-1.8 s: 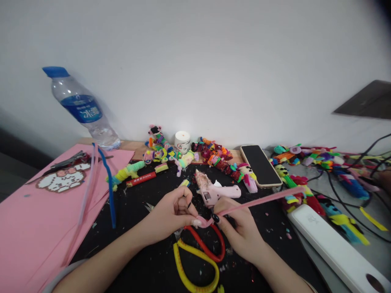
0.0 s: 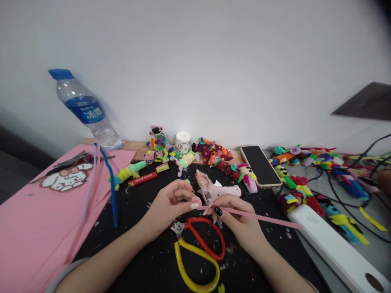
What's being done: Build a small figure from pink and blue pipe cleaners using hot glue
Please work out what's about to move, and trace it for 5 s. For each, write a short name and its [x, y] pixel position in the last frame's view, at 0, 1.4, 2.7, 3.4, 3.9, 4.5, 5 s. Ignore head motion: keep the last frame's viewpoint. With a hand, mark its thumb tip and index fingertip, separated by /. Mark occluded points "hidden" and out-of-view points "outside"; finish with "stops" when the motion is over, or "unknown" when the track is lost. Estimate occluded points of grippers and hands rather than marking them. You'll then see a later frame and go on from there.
pink pipe cleaner with coiled end: [241, 213] [229, 206] [224, 208] [224, 208] [230, 202] stops
left hand: [199, 204]/[192, 192] [208, 232]/[201, 212] [209, 240]/[199, 220] [209, 238]/[199, 219] [207, 225]/[194, 210] stops
right hand: [216, 208]/[213, 209] [214, 212]/[213, 224] [208, 216]/[209, 227] [210, 216]/[209, 227] [216, 208]/[214, 219] stops

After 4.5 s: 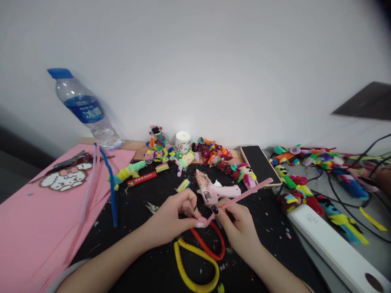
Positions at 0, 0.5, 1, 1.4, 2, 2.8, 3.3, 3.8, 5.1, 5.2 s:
pink pipe cleaner with coiled end: [232, 201] [232, 201] [230, 200] [226, 188] [221, 186] [218, 189] [215, 191] [211, 191] stops
left hand: [206, 224]/[193, 211] [207, 224]/[192, 211] [206, 222]/[192, 208] [202, 210]/[187, 199] [201, 209]/[186, 196] [202, 217]/[188, 202] [202, 221]/[189, 206] stops
right hand: [216, 207]/[214, 218] [216, 207]/[213, 218] [214, 206]/[211, 215] [212, 193]/[210, 204] [209, 192]/[207, 202] [206, 197]/[205, 207] [204, 199]/[205, 210] [203, 200]/[208, 214] stops

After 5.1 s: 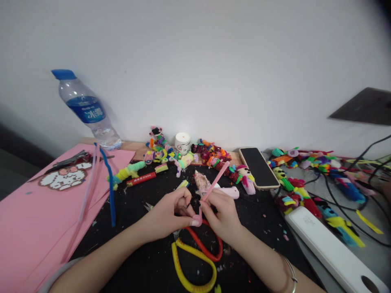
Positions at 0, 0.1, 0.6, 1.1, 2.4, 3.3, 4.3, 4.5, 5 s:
pink pipe cleaner with coiled end: [209, 191] [209, 191] [209, 191] [209, 191] [206, 191] [207, 191] [206, 190] [207, 189] [225, 195]
left hand: [200, 223]/[186, 207] [200, 223]/[186, 207] [200, 223]/[186, 207] [200, 223]/[186, 208] [201, 224]/[188, 209] [201, 224]/[187, 209] [201, 224]/[191, 207] [202, 222]/[192, 205] [194, 199]/[190, 190]
right hand: [201, 200]/[205, 213] [201, 199]/[206, 213] [202, 199]/[208, 212] [201, 200]/[207, 213] [201, 201]/[207, 215] [201, 201]/[206, 214] [201, 200]/[207, 213] [201, 200]/[208, 213] [208, 194]/[205, 200]

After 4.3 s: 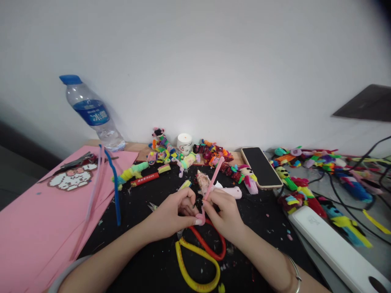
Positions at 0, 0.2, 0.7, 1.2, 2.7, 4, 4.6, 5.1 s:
pink pipe cleaner with coiled end: [209, 190] [210, 189] [228, 195] [230, 197] [225, 192] stops
left hand: [204, 223]/[194, 206] [205, 221]/[195, 205] [197, 199]/[193, 190] [197, 200]/[195, 198] [201, 210]/[200, 210] stops
right hand: [203, 199]/[210, 213] [204, 199]/[210, 212] [211, 194]/[208, 200] [210, 194]/[208, 204] [208, 197]/[208, 207] stops

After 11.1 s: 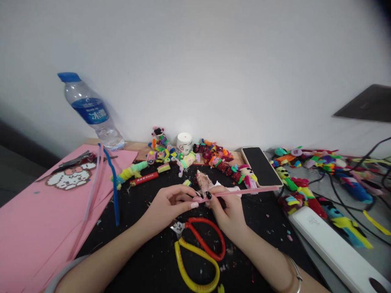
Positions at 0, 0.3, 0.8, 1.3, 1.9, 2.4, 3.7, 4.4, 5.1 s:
pink pipe cleaner with coiled end: [232, 193] [233, 195] [232, 202] [228, 193] [217, 185] [205, 168] [206, 168] [207, 169] [203, 164]
pale pink hot glue gun: [211, 186] [211, 186] [211, 186] [211, 186] [211, 186] [213, 192] [224, 190] stops
left hand: [198, 203]/[197, 197] [196, 201]/[196, 202] [196, 199]/[196, 191] [196, 199]/[193, 193] [200, 208]/[197, 205] [189, 188]/[187, 183] [189, 189]/[189, 186] [190, 190]/[190, 187] [188, 187]/[188, 183]
right hand: [211, 195]/[207, 200] [211, 195]/[206, 195] [209, 199]/[203, 196] [211, 195]/[207, 195] [212, 192]/[210, 198] [222, 197]/[213, 184] [219, 199]/[215, 195] stops

